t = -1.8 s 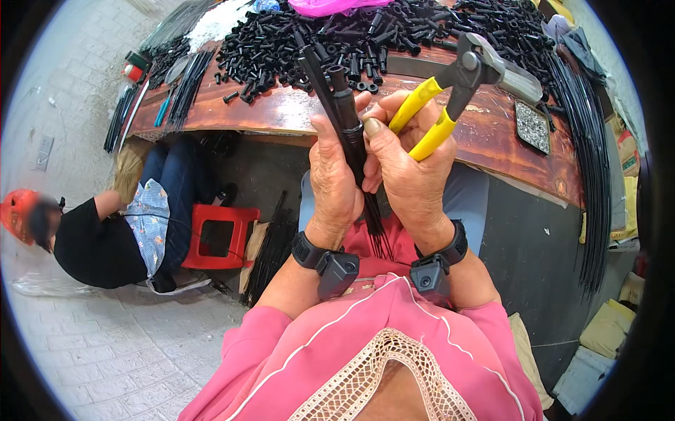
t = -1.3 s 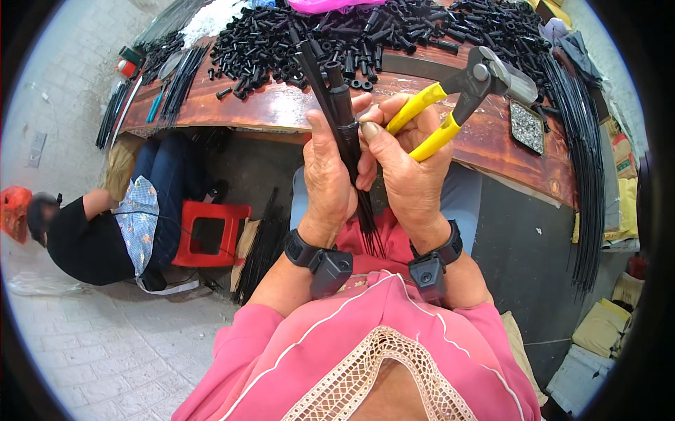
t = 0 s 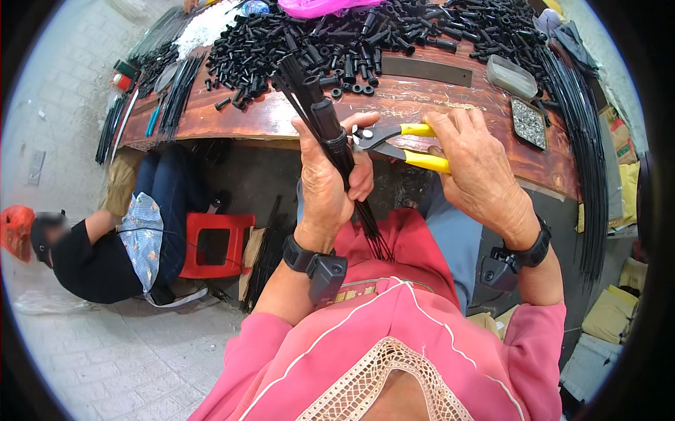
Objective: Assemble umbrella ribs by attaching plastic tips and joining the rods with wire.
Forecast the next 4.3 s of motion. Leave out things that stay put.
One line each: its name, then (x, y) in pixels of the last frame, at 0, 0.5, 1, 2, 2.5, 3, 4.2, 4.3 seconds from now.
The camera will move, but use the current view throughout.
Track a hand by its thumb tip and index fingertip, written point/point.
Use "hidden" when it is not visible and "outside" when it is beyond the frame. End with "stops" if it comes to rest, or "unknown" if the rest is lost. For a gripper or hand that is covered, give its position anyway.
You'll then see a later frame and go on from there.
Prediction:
bundle of black umbrella ribs: (341, 160) (344, 161) (340, 161) (332, 160) (284, 164) (342, 205) (413, 141) (415, 138)
yellow-handled pliers: (404, 144) (408, 146) (399, 149) (442, 116) (484, 123) stops
left hand: (283, 125)/(376, 121) (286, 128)/(379, 123) (286, 126)/(373, 120) (273, 119)/(352, 97) (248, 79)/(257, 69) (206, 141)/(226, 134) (436, 81)/(417, 44) (437, 80)/(420, 46)
right hand: (447, 155)/(436, 128) (458, 158)/(441, 113) (442, 159)/(439, 137) (451, 139)/(468, 127) (398, 247)/(396, 248) (375, 253)/(361, 213) (433, 60)/(426, 59) (428, 57)/(422, 56)

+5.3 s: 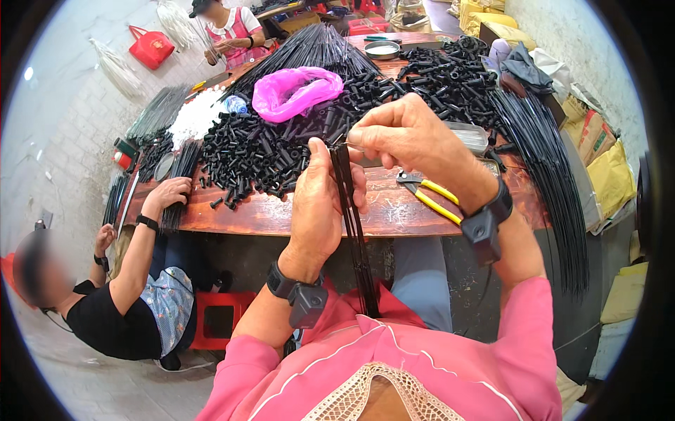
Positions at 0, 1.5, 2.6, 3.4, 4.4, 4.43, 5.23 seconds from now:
bundle of black umbrella ribs: (354, 229) (364, 248) (351, 257) (338, 248) (345, 238) stops
left hand: (308, 142)/(356, 156) (323, 163)/(363, 189) (315, 163)/(348, 169) (302, 164)/(316, 162) (315, 154)/(323, 150) (315, 154)/(323, 150) (315, 157)/(326, 145)
right hand: (354, 138)/(353, 146) (388, 166)/(377, 161) (338, 199)/(343, 193) (344, 178)/(344, 180) (332, 174)/(338, 168) (332, 176)/(337, 169) (332, 166)/(330, 151)

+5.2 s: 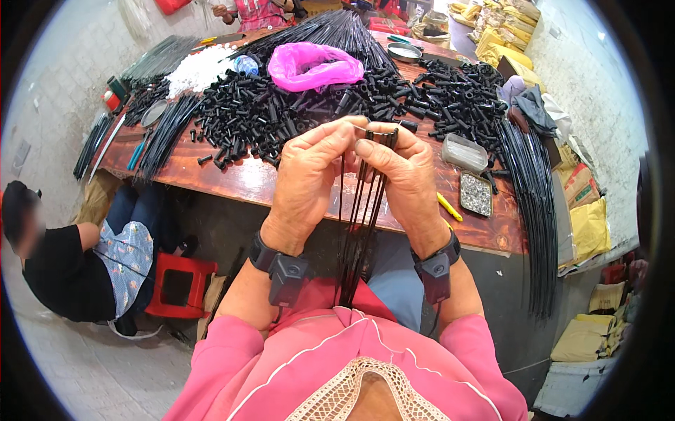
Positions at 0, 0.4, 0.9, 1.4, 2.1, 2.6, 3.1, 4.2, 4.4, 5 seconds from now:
bundle of black umbrella ribs: (358, 219) (372, 232) (410, 257) (393, 293) (383, 228) (384, 221) (377, 223) (338, 222) (338, 224) (349, 221)
left hand: (344, 131)/(357, 123) (348, 211)/(359, 206) (349, 258)/(355, 255) (339, 249)/(341, 244) (344, 260)/(342, 254) (346, 261)/(345, 255) (346, 259)/(346, 253) (322, 127)/(331, 132) (315, 128)/(331, 132) (350, 136)/(350, 128)
right hand: (362, 144)/(360, 130) (415, 139)/(391, 116) (528, 186)/(491, 166) (554, 268)/(547, 246) (426, 158)/(405, 145) (422, 154)/(404, 141) (410, 149)/(400, 130) (337, 154)/(341, 149) (336, 149)/(338, 147) (352, 148)/(357, 161)

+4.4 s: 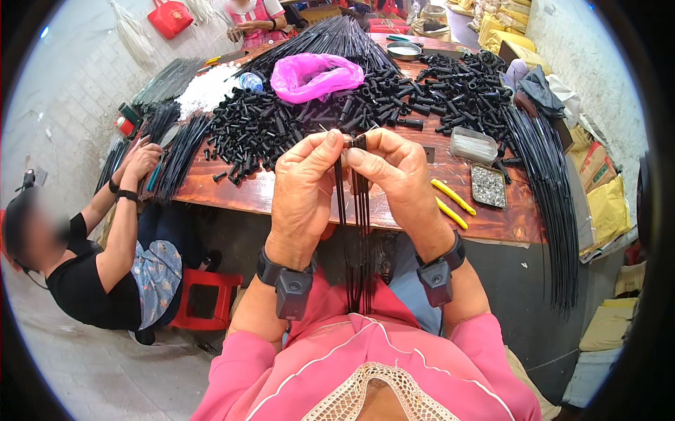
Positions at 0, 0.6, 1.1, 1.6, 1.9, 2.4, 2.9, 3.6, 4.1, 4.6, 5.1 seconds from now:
bundle of black umbrella ribs: (358, 226) (368, 222) (370, 215) (384, 208) (388, 204) (389, 207) (390, 222) (360, 239) (369, 231) stops
round black plastic cap: (316, 176) (316, 176) (316, 176) (316, 176) (316, 179) (317, 185) (315, 189) (339, 132) (362, 131) (370, 128) (360, 137)
left hand: (327, 136)/(343, 138) (362, 140)/(361, 133) (363, 142)/(369, 126) (310, 191)/(310, 181) (315, 181)/(308, 177) (318, 188)/(311, 183) (322, 190)/(318, 182) (317, 117)/(335, 108) (338, 118)/(353, 109) (347, 110)/(345, 113) (347, 109)/(355, 105)
right hand: (349, 154)/(352, 152) (365, 151)/(371, 164) (369, 152)/(365, 149) (397, 139)/(389, 133) (403, 142)/(394, 134) (408, 143)/(399, 138) (413, 154)/(403, 146) (347, 176)/(343, 177) (356, 167)/(352, 167) (354, 164)/(352, 165) (353, 157)/(355, 159)

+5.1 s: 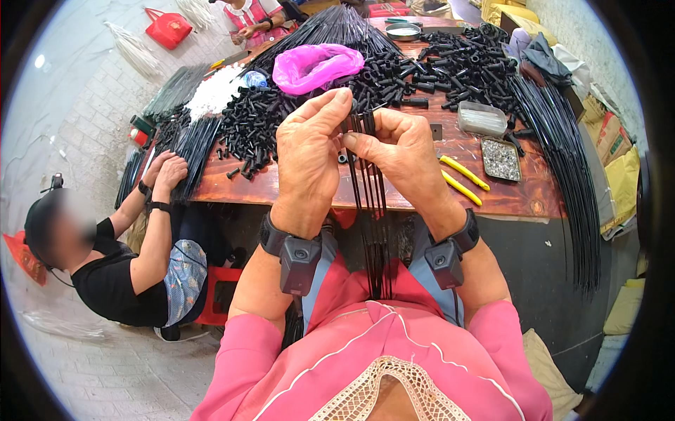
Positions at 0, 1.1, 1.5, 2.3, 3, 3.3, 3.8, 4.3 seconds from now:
bundle of black umbrella ribs: (371, 208) (368, 209) (363, 211) (350, 231) (367, 213) (373, 211) (373, 212) (353, 196)
round black plastic cap: (347, 118) (347, 119) (339, 122) (322, 162) (359, 119) (368, 115) (374, 124) (324, 99)
left hand: (337, 94)/(346, 89) (342, 132)/(346, 110) (331, 130)/(343, 110) (297, 171)/(341, 148) (337, 136)/(337, 118) (354, 128)/(359, 128) (362, 138)/(361, 135) (324, 113)/(336, 99)
right hand: (348, 140)/(352, 141) (341, 151)/(363, 155) (353, 141)/(345, 147) (334, 183)/(354, 194) (359, 145)/(361, 148) (369, 142)/(365, 147) (377, 154)/(368, 161) (346, 216)/(335, 198)

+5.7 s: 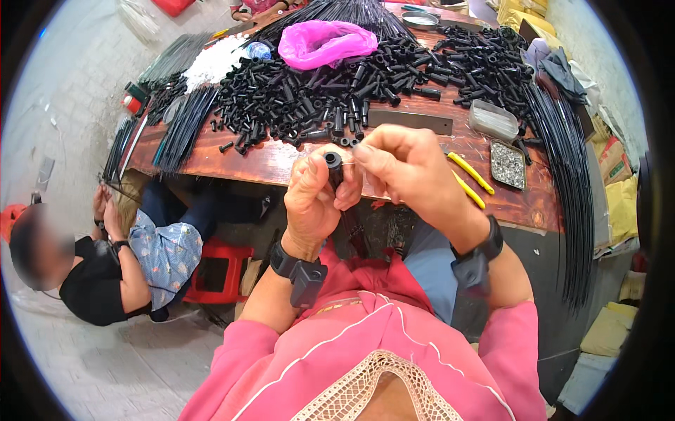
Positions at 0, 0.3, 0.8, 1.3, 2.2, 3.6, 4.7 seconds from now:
bundle of black umbrella ribs: (349, 213) (358, 217) (349, 230) (312, 231) (317, 232) (324, 236) (335, 231)
yellow-handled pliers: (460, 173) (460, 173) (460, 173) (447, 158) (331, 199) (363, 214) (382, 213)
round black plastic cap: (332, 160) (345, 156) (338, 203) (279, 201) (299, 190) (314, 209) (323, 189)
left hand: (303, 152)/(347, 175) (313, 141)/(357, 175) (296, 188)/(350, 216) (240, 184)/(293, 213) (259, 174)/(332, 173) (335, 236)/(349, 196) (290, 156)/(359, 186)
right hand: (360, 168)/(362, 170) (387, 172)/(377, 152) (422, 201)/(431, 179) (458, 163)/(447, 160) (365, 196)/(359, 164) (400, 250)/(394, 224) (408, 248)/(407, 242)

